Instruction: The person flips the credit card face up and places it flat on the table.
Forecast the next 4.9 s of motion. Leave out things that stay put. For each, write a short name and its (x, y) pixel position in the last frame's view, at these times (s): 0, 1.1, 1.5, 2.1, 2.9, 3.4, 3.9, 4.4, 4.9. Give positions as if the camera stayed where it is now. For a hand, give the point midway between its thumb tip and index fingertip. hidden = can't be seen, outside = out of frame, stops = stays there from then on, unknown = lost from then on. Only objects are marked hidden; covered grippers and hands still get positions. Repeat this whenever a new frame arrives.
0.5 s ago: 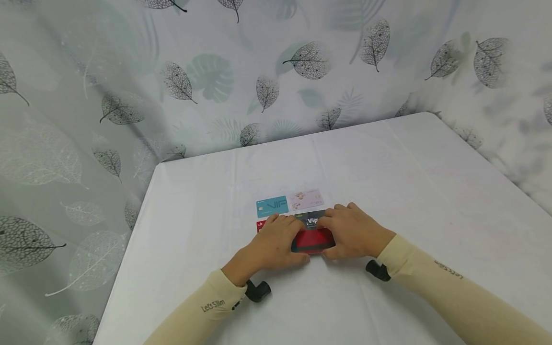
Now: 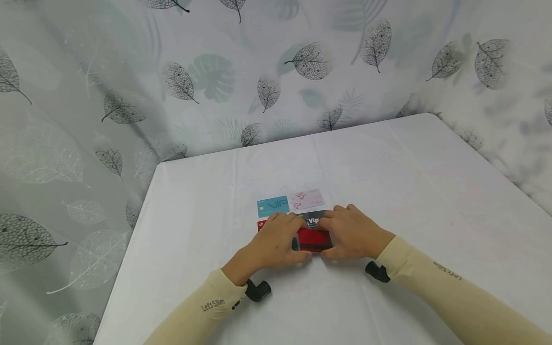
right hand: (325, 243) (321, 244) (320, 245) (319, 241) (317, 234) (321, 234) (327, 234) (331, 236) (328, 240)

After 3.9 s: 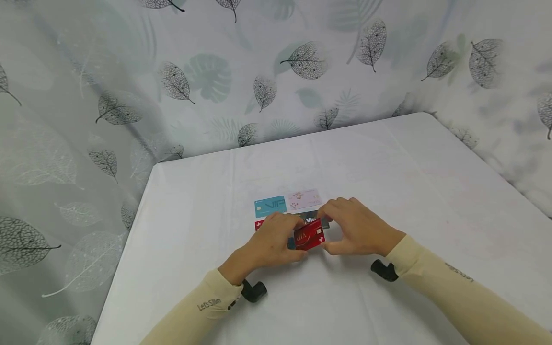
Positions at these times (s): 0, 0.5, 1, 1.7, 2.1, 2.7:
right hand: (324, 233) (328, 235) (325, 239) (324, 242) stops

